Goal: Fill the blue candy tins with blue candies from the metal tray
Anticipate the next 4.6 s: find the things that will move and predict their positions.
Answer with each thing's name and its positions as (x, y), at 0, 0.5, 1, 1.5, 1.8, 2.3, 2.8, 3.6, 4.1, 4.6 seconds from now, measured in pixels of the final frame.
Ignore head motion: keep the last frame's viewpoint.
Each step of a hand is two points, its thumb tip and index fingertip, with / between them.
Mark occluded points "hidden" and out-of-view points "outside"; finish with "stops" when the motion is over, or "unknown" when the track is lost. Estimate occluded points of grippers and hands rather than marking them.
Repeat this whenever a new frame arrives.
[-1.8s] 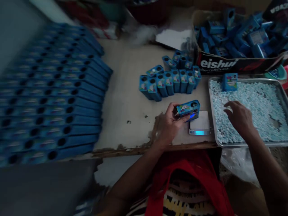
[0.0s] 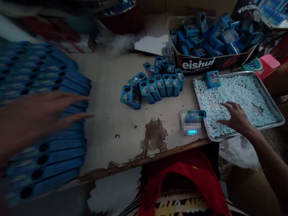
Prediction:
right hand: (216, 119)/(220, 106) (210, 114)/(211, 113) (219, 113)/(223, 112) (209, 109)/(212, 110) (196, 116)/(198, 116) (223, 102)/(228, 103) (212, 106)/(212, 106) (210, 103)/(214, 105) (217, 105)/(217, 104) (206, 106)/(204, 105)

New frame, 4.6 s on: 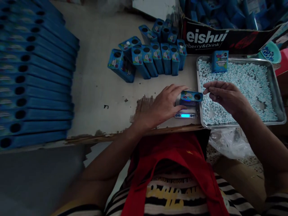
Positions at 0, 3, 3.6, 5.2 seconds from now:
blue candy tin: (121, 65) (121, 65) (121, 65) (209, 88)
left hand: (184, 105)/(189, 88) (128, 98)/(133, 78) (177, 109)/(176, 92) (207, 85)/(210, 82)
right hand: (206, 88)/(204, 88) (206, 102)/(210, 104) (200, 95)/(193, 98) (214, 90)/(214, 91)

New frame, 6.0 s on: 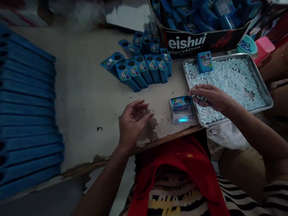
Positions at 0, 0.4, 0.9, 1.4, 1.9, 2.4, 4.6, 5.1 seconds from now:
blue candy tin: (181, 103) (181, 103) (181, 103) (181, 103) (186, 102) (191, 95) outside outside
blue candy tin: (112, 62) (112, 62) (112, 62) (112, 62) (112, 62) (112, 62) (116, 64) (167, 92)
left hand: (153, 113)/(143, 101) (136, 119)/(126, 106) (140, 116)/(135, 109) (145, 116)/(141, 109) (184, 104)/(185, 98) (184, 98)/(187, 91) outside unknown
right hand: (186, 91)/(190, 97) (182, 101)/(185, 101) (181, 100)/(184, 100) (181, 97)/(185, 97) (206, 94)/(203, 92) (199, 93)/(198, 94) (117, 57)/(106, 57) (170, 88)/(160, 80)

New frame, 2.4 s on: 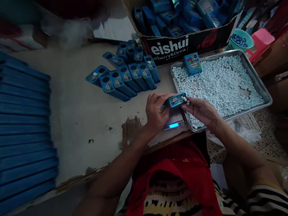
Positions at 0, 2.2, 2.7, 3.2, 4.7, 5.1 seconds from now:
blue candy tin: (176, 100) outside outside hidden hidden hidden
blue candy tin: (97, 75) (103, 76) (149, 101) (170, 112) (165, 112) (165, 113)
left hand: (171, 103)/(174, 96) outside unknown
right hand: (187, 97)/(186, 98) (101, 69)/(92, 70) (147, 97)/(136, 90) (193, 106)/(190, 89) (193, 99)/(200, 96) (194, 93)/(193, 95)

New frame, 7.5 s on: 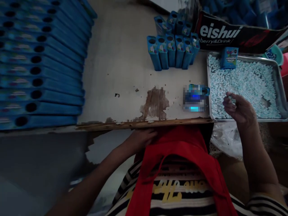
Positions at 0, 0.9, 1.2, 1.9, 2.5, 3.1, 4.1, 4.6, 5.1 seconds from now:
blue candy tin: (197, 94) (196, 94) (196, 94) (198, 94) (198, 93) (197, 92) outside outside outside
handful of blue candies: (231, 100) (228, 100) (228, 96) (227, 98) (227, 98) (225, 93) hidden hidden hidden
left hand: (151, 137)/(155, 139) (195, 89)/(197, 85) (195, 88)/(196, 88) (200, 89)/(197, 86) (201, 93)/(200, 83) (199, 101)/(200, 84) outside outside (159, 29)/(156, 13)
right hand: (227, 95)/(227, 95) (229, 93)/(223, 93) (229, 90)/(223, 90) (228, 90)/(225, 91) (227, 91)/(224, 91) (220, 89)/(218, 88) unknown

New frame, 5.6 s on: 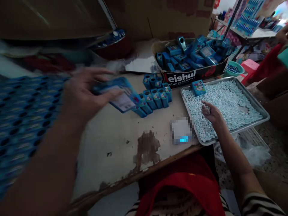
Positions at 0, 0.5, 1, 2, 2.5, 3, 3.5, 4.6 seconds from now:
blue candy tin: (118, 94) (181, 117) (179, 124) (183, 125) (183, 125) (183, 125) (182, 125) (119, 81)
handful of blue candies: (206, 109) (213, 111) (214, 112) (192, 113) (190, 113) (199, 106) hidden hidden
left hand: (127, 89)/(116, 74) (185, 123)/(185, 117) (181, 128)/(179, 119) (162, 135)/(160, 128) (162, 137)/(162, 130) (165, 135)/(165, 129) (174, 127)/(172, 123) (107, 75)/(118, 68)
right hand: (203, 102)/(204, 102) (210, 105)/(213, 106) (210, 107)/(214, 108) (192, 98)/(191, 110) (188, 98)/(188, 107) (198, 90)/(198, 100) (208, 107)/(211, 106) unknown

